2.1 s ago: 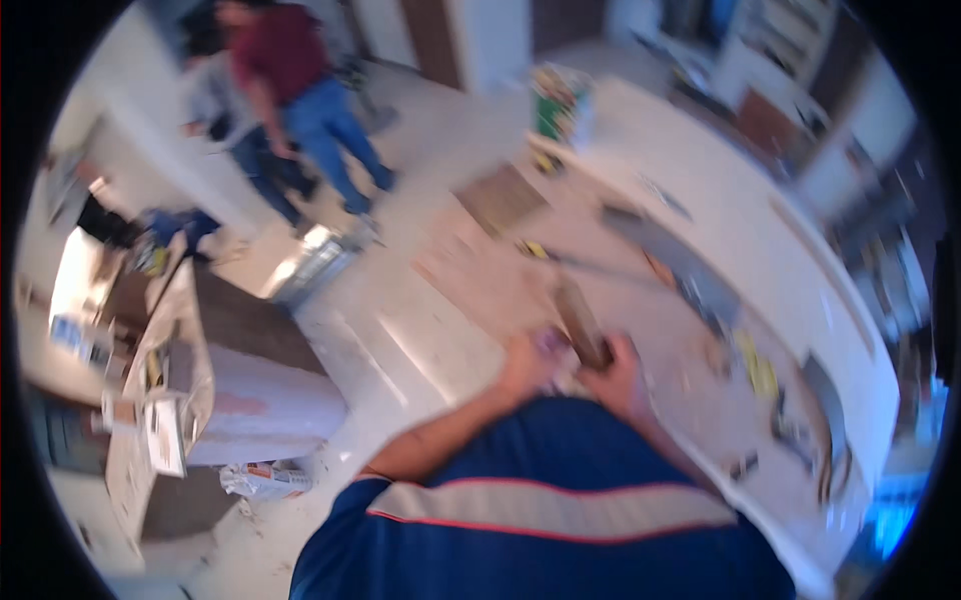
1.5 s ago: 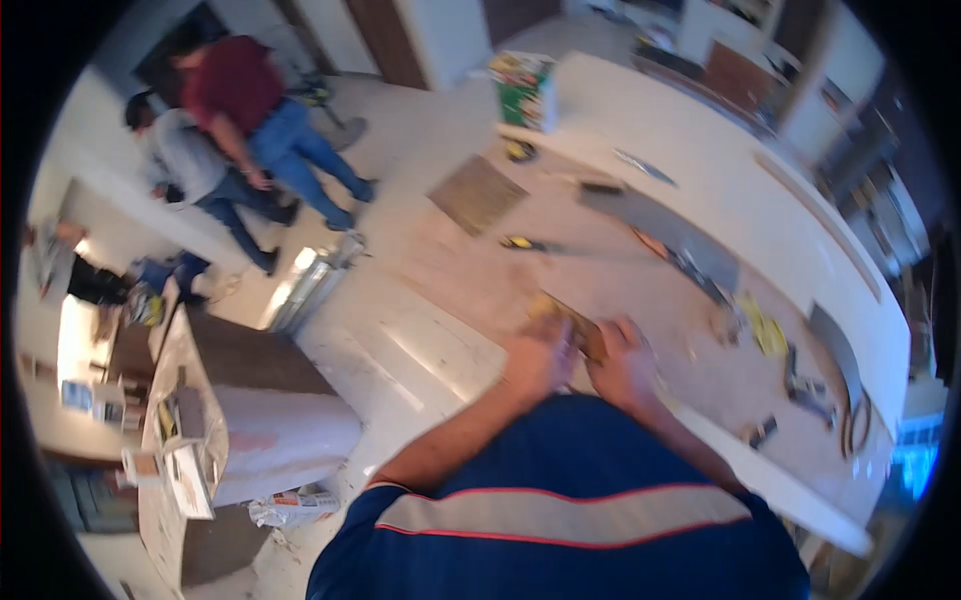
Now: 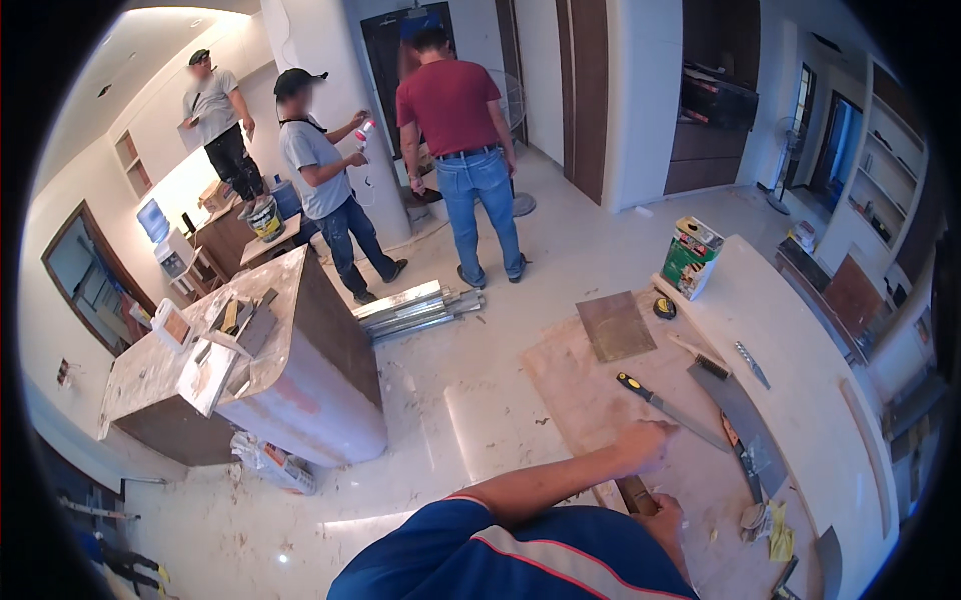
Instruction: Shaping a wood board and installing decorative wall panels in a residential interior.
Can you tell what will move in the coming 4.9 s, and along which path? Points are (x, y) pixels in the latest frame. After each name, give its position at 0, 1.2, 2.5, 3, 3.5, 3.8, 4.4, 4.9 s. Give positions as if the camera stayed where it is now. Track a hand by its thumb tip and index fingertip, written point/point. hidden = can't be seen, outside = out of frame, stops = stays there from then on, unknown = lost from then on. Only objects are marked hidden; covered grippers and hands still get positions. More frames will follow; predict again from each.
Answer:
wooden hand plane: (635, 496) (685, 467) (682, 492) (677, 494) (669, 491) (669, 492) (668, 494) (631, 467)
left hand: (659, 449)/(672, 425) (655, 496)/(654, 428) (641, 511)/(667, 470) (639, 514)/(665, 473) (632, 510)/(658, 471) unknown
right hand: (630, 515)/(649, 497) (667, 482)/(662, 443) (729, 483)/(714, 466) (716, 492)/(700, 474) (702, 493)/(692, 477) (668, 510)/(673, 500) (655, 517)/(663, 506) (647, 534)/(649, 527)

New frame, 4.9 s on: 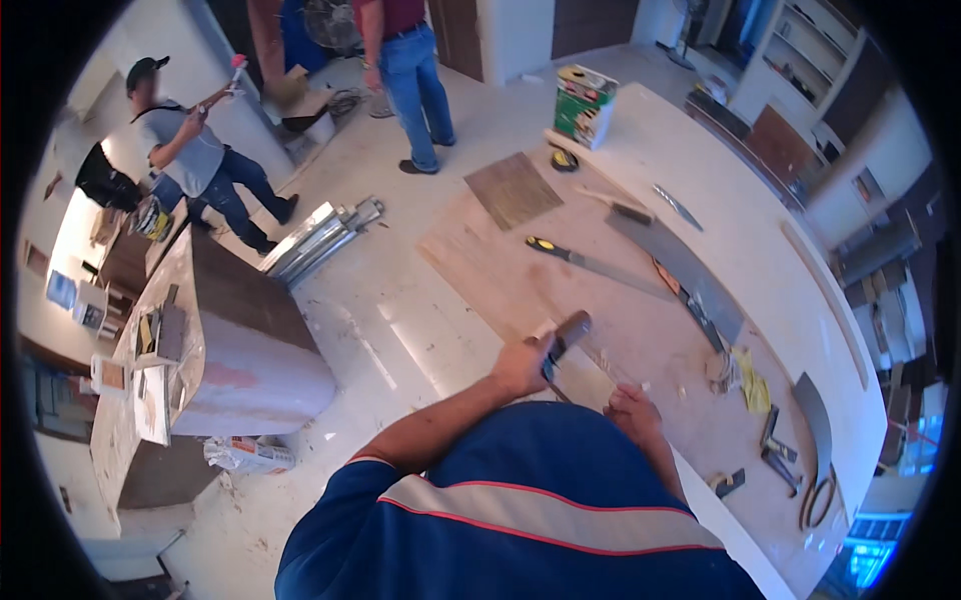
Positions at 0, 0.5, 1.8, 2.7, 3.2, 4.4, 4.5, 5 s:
wooden hand plane: (565, 337) (562, 310) (550, 301) stops
left hand: (547, 366)/(550, 330) (544, 328)/(552, 302) (537, 405)/(516, 413) (518, 395)/(520, 398) (509, 388)/(507, 384) (534, 408)/(523, 415) stops
right hand: (610, 404)/(610, 395) (597, 409)/(603, 392) (544, 362)/(534, 361) (536, 373)/(529, 360) (528, 375)/(516, 350) (539, 368)/(527, 355) stops

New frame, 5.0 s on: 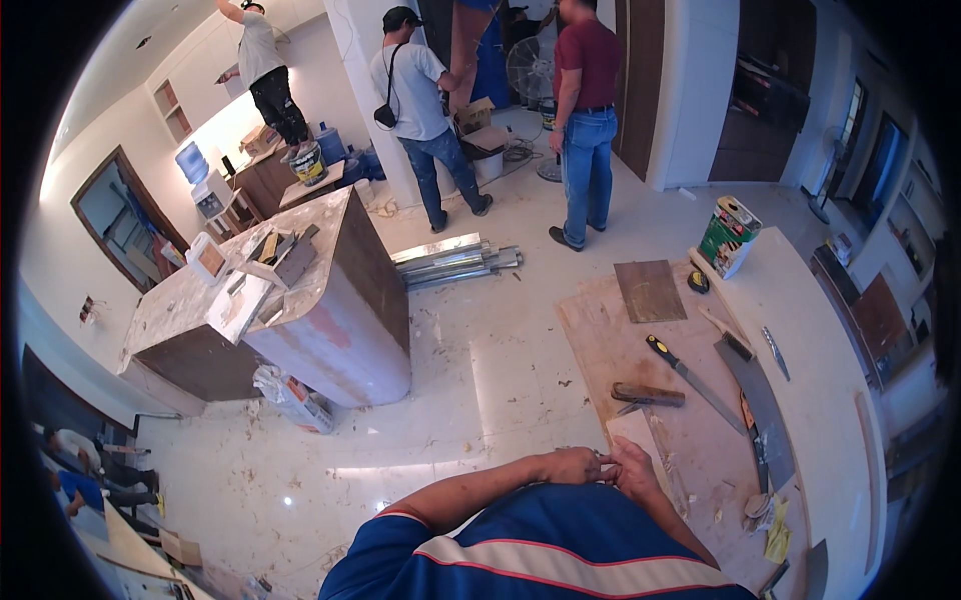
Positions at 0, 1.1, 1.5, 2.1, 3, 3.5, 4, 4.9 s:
left hand: (596, 474)/(585, 478) (582, 451)/(573, 456) (585, 456)/(581, 457) (590, 449)/(590, 451) (582, 452)/(581, 448) (570, 453)/(570, 448) (493, 462)/(491, 466) (435, 490)/(431, 492)
right hand: (614, 446)/(609, 433) (615, 446)/(615, 428) (619, 445)/(616, 432) (618, 448)/(614, 428) (598, 465)/(604, 428) (583, 466)/(588, 430) (676, 464)/(684, 457) (749, 440)/(761, 440)

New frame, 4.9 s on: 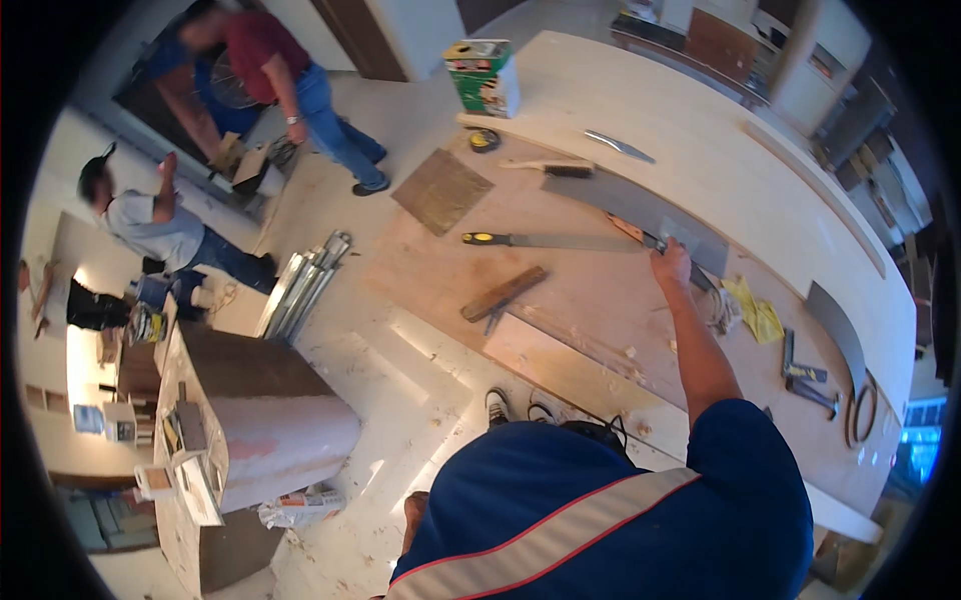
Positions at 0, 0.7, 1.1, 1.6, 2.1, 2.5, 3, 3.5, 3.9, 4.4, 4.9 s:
square brown sheet: (441, 190) (441, 190) (441, 190) (447, 189) (445, 184) (295, 207) (213, 222) (230, 243) (235, 253) (244, 263) (245, 318)
left hand: (431, 493)/(431, 496) (459, 513)/(456, 517) (419, 494)/(421, 500) (389, 479)/(395, 484) (393, 481)/(395, 487) (405, 472)/(406, 476) (420, 476)/(424, 483) (417, 469)/(422, 479) (415, 465)/(420, 477) (385, 462)/(389, 468) (226, 338)/(221, 329)
right hand: (655, 247)/(668, 237) (467, 221)/(467, 222) (480, 209)/(481, 211) (479, 205)/(490, 211) (467, 202)/(468, 201) (322, 207)/(324, 200) (239, 226)/(237, 221) (245, 224)/(246, 223) (246, 216)/(246, 220) (248, 221)/(252, 219) (235, 279)/(238, 280)

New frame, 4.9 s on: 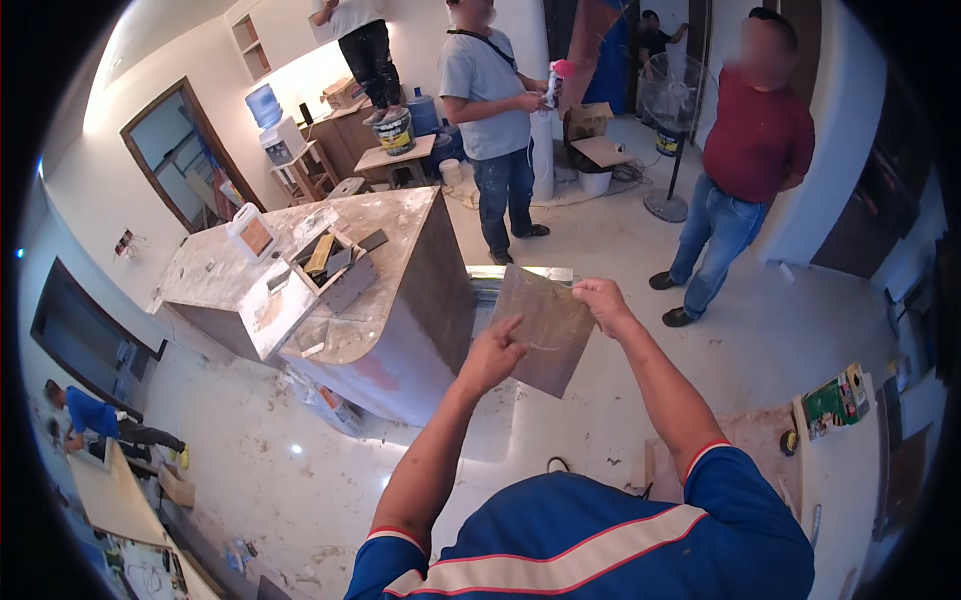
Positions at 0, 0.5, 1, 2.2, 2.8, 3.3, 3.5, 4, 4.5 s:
square brown sheet: (541, 330) (558, 314) (570, 358) (709, 531) outside stops
left hand: (523, 343)/(521, 319) (579, 360)/(571, 328) (513, 413)/(505, 398) (451, 503)/(448, 505) (542, 536)/(545, 522) (534, 519)/(527, 515) (533, 528)/(528, 524) (507, 538)/(501, 537) (527, 540)/(523, 537)
right hand: (575, 290)/(572, 291) (602, 281)/(598, 284) (616, 329)/(613, 330) (751, 557)/(751, 555) outside outside outside/(654, 588) (625, 597)/(671, 583) (625, 597)/(664, 578)

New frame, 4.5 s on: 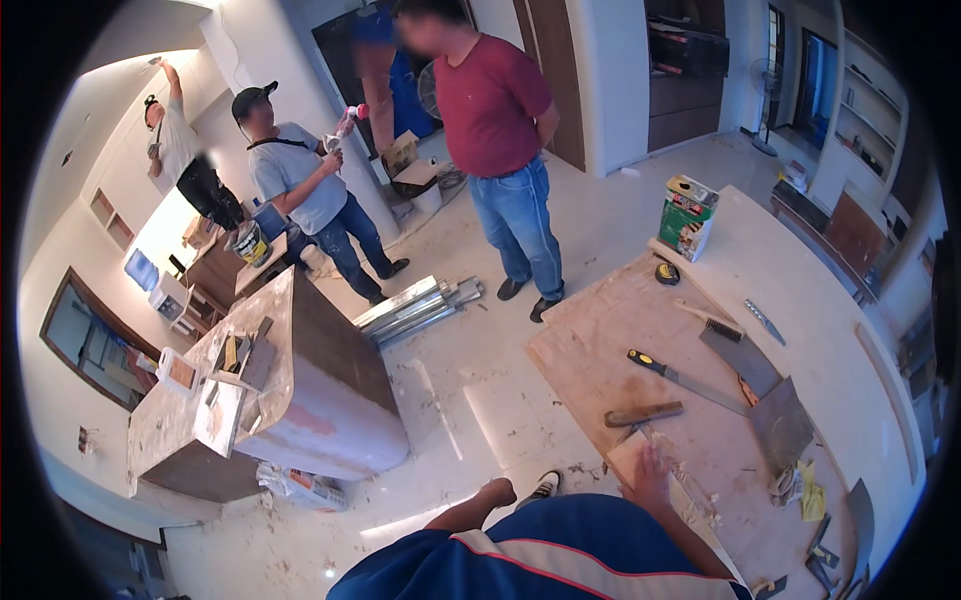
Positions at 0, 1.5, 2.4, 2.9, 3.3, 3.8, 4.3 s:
long pale wooden board: (706, 537) (706, 537) (706, 537) (720, 574) (703, 564) (686, 525) (684, 538)
left hand: (505, 493)/(503, 494) (496, 501)/(493, 503) (496, 506)/(493, 507) (496, 503)/(492, 504) (491, 502)/(486, 505) (581, 473)/(584, 476) (589, 445)/(599, 448)
right hand: (621, 487)/(640, 448) (692, 550)/(724, 517) (695, 592)/(713, 581) outside/(759, 589) outside/(748, 587) (666, 548)/(693, 518) (625, 517)/(656, 489)

